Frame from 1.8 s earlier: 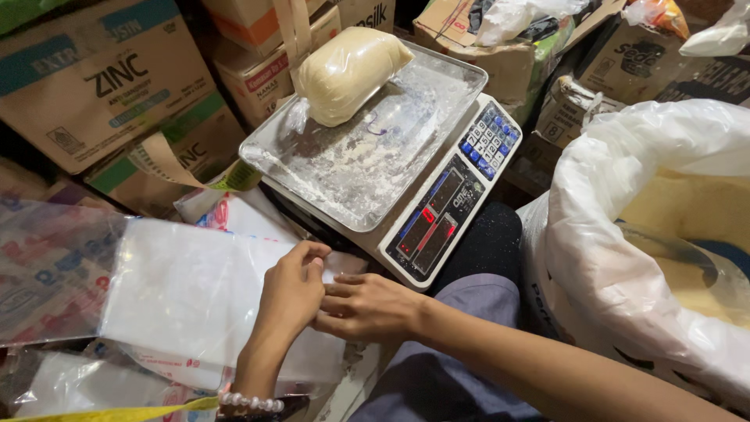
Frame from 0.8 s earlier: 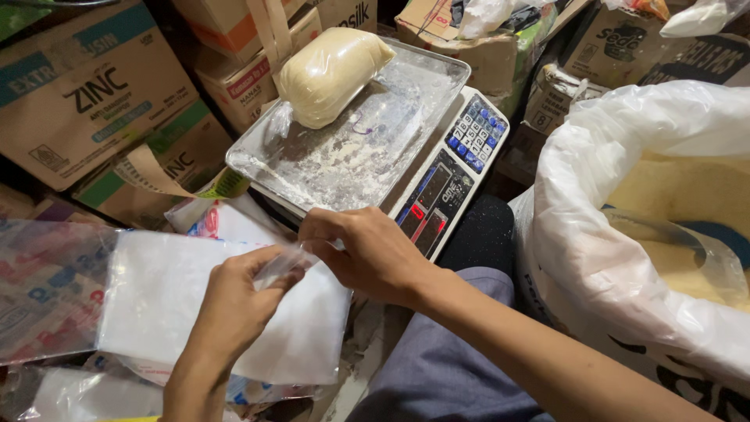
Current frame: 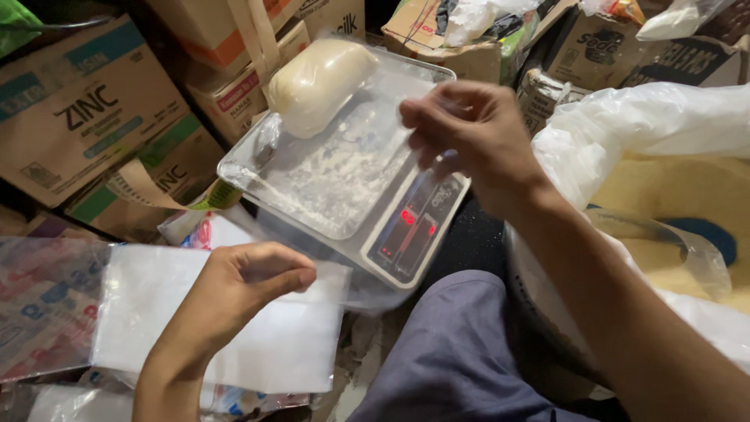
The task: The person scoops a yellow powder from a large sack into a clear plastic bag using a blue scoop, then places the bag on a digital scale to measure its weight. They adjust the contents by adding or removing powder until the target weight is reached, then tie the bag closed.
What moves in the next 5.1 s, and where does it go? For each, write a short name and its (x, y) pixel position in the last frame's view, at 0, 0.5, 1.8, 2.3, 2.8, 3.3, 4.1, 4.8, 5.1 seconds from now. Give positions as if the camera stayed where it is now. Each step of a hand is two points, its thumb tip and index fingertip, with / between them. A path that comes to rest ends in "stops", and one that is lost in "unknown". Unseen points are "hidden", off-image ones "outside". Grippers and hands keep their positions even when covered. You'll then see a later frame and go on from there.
clear plastic bag: (346, 193) (481, 170) outside outside (746, 202) outside outside (741, 180) (723, 178)
left hand: (309, 276)/(312, 277) (353, 255)/(359, 256) outside/(746, 160) outside/(724, 176) (703, 132)/(715, 134) (731, 153)/(734, 163) (677, 134)/(746, 141) outside/(728, 117) outside/(706, 129)
right hand: (414, 110)/(411, 127) (631, 46)/(611, 69) outside outside outside outside outside outside (741, 219)/outside

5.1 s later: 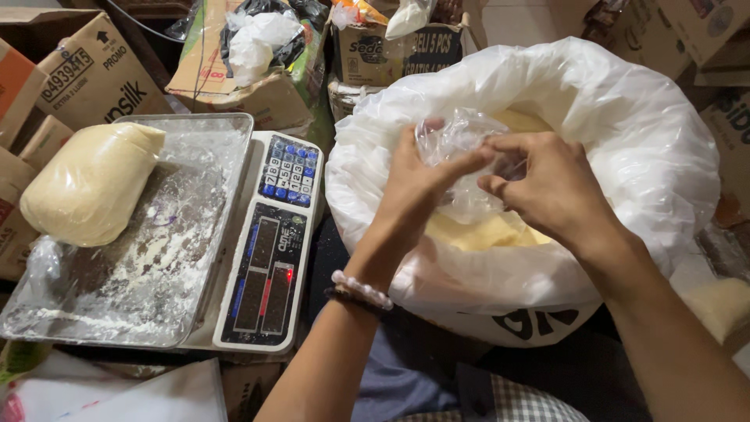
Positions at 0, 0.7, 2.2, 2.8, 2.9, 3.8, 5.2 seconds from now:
clear plastic bag: (459, 158) (494, 179) (453, 146) (442, 146) (437, 149) (445, 124) (472, 187)
blue plastic spoon: (544, 184) (544, 184) (544, 184) (465, 186) (468, 185) (502, 175) (549, 97)
left hand: (481, 158)/(438, 122) (464, 189)/(494, 184) (399, 161)/(397, 106) (388, 158)/(382, 103) (388, 161)/(383, 105) (381, 156)/(374, 98) (428, 181)/(439, 136)
right hand: (482, 185)/(486, 147) (514, 176)/(513, 158) (471, 226)/(498, 160) (479, 169)/(487, 160) (448, 178)/(459, 156) (479, 161)/(470, 137) (594, 44)/(605, 58)

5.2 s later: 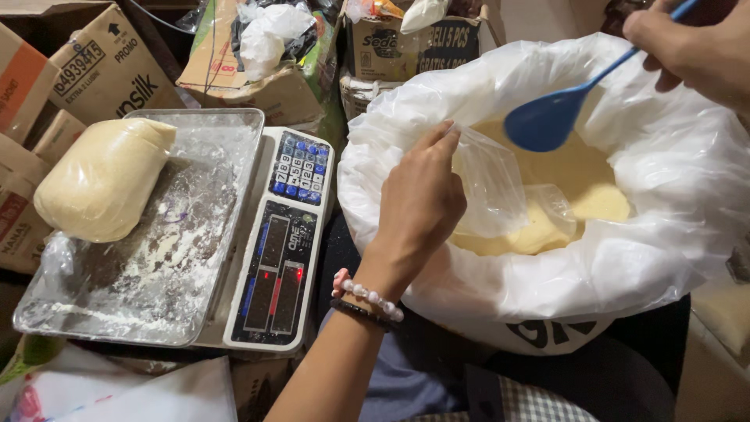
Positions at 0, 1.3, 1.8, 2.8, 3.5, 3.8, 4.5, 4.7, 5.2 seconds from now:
clear plastic bag: (486, 185) (499, 137) (497, 138) (500, 135) (509, 155) (490, 139) (479, 141) (478, 137) (450, 113)
blue plastic spoon: (580, 91) outside outside outside stops
clear plastic scoop: (530, 218) (530, 218) (530, 218) (530, 218) (530, 218) (530, 218) (504, 211) (499, 210) (538, 180)
left hand: (440, 177)/(452, 130) (452, 127)/(449, 88) (452, 129)/(453, 89) (458, 140)/(457, 94) (465, 140)/(467, 95) (453, 150)/(463, 97) (424, 155)/(428, 97) (424, 154)/(430, 99) (397, 141)/(402, 87)
right hand: (625, 31)/(636, 47) outside outside (432, 8)/outside (472, 136)/(471, 119) (479, 168)/(465, 95) (495, 228)/(520, 178) (486, 233)/(500, 188) (550, 155)/(549, 157)

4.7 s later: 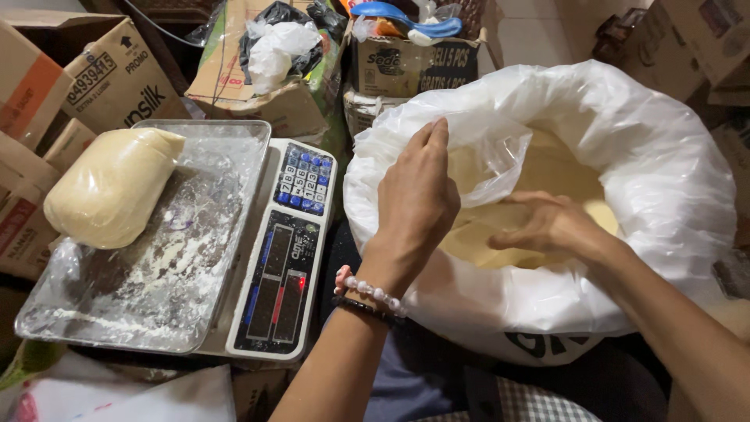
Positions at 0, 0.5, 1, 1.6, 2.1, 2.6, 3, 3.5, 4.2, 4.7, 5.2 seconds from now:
clear plastic bag: (486, 158) (460, 135) (461, 118) (512, 189) (512, 192) (518, 196) (503, 199) (492, 198) (480, 186) (480, 187) (472, 187)
clear plastic scoop: (504, 229) (543, 200) (593, 138) (616, 144) (587, 133) (574, 124) (562, 125) (609, 104) (557, 208) (545, 225) (541, 202)
left hand: (433, 173)/(440, 120) (407, 160)/(413, 109) (417, 150)/(426, 115) (473, 175)/(475, 173) (486, 164)/(483, 156) (495, 164)/(483, 133) (483, 178)/(470, 144) (468, 177)/(461, 139) (461, 173)/(454, 134) (459, 174)/(452, 136) (455, 173)/(446, 135)
right hand: (491, 251)/(505, 207) (555, 176)/(554, 177) (629, 129)/(624, 127) (663, 91)/(661, 100) (598, 93)/(629, 54) (553, 102)/(609, 30) (537, 106)/(591, 26) (581, 120)/(690, 20) (523, 235)/(533, 178) (536, 216)/(548, 202) (571, 162)/(560, 177)

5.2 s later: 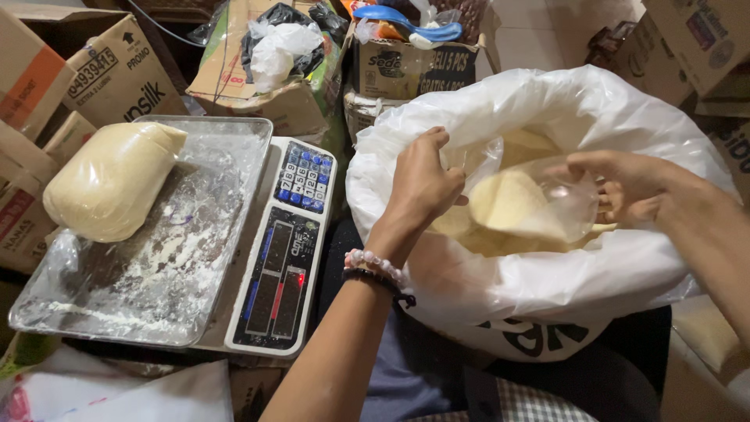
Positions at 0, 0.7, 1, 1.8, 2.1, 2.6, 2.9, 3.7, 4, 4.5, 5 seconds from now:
clear plastic bag: (466, 188) (464, 206) (469, 208) (464, 210) (467, 210) (473, 197) (476, 195) (481, 199) (481, 198) (476, 194) (478, 178)
clear plastic scoop: (533, 204) (549, 152) (551, 144) (535, 133) (529, 126) (548, 100) (568, 174) (554, 215) stops
left hand: (450, 173)/(442, 136) (465, 178)/(452, 136) (471, 177)/(457, 138) (469, 175)/(457, 150) (467, 177)/(457, 146) (467, 173)/(450, 136) (457, 173)/(443, 134) (463, 168)/(456, 138) (458, 172)/(464, 161) (447, 166)/(440, 157) (464, 133)/(463, 116)
right hand: (563, 166)/(552, 180) (597, 109)/(605, 121) (579, 90)/(596, 98) (533, 87)/(582, 60) (520, 82)/(579, 51) (539, 77)/(594, 14) (536, 185)/(582, 127) (519, 134)/(527, 144) (522, 132)/(523, 150) (518, 119)/(522, 122) (559, 124)/(524, 115)

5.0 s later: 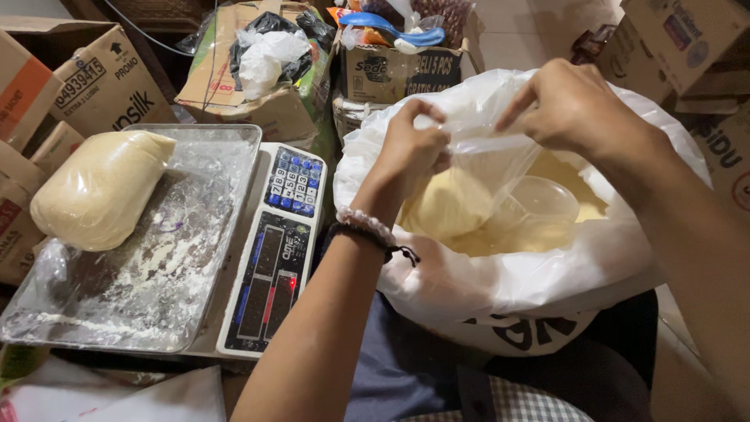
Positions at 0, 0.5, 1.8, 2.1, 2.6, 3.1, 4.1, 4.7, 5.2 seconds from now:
clear plastic scoop: (533, 211) (533, 211) (519, 201) (518, 217) (517, 218) (520, 219) (531, 176) (535, 222) (535, 230)
left hand: (447, 138)/(446, 122) (438, 132)/(435, 134) (430, 152)/(448, 113) (431, 158)/(454, 114) (432, 158)/(452, 111) (429, 159)/(451, 111) (427, 164)/(449, 111) (430, 163)/(450, 110) (434, 163)/(452, 109)
right hand: (538, 127)/(505, 119) (476, 143)/(467, 102) (520, 226)/(512, 163) (512, 249)/(500, 175) (541, 216)/(502, 180) (479, 203)/(508, 182) (522, 196)/(495, 144) (532, 238)/(524, 188) (533, 222)/(529, 206)

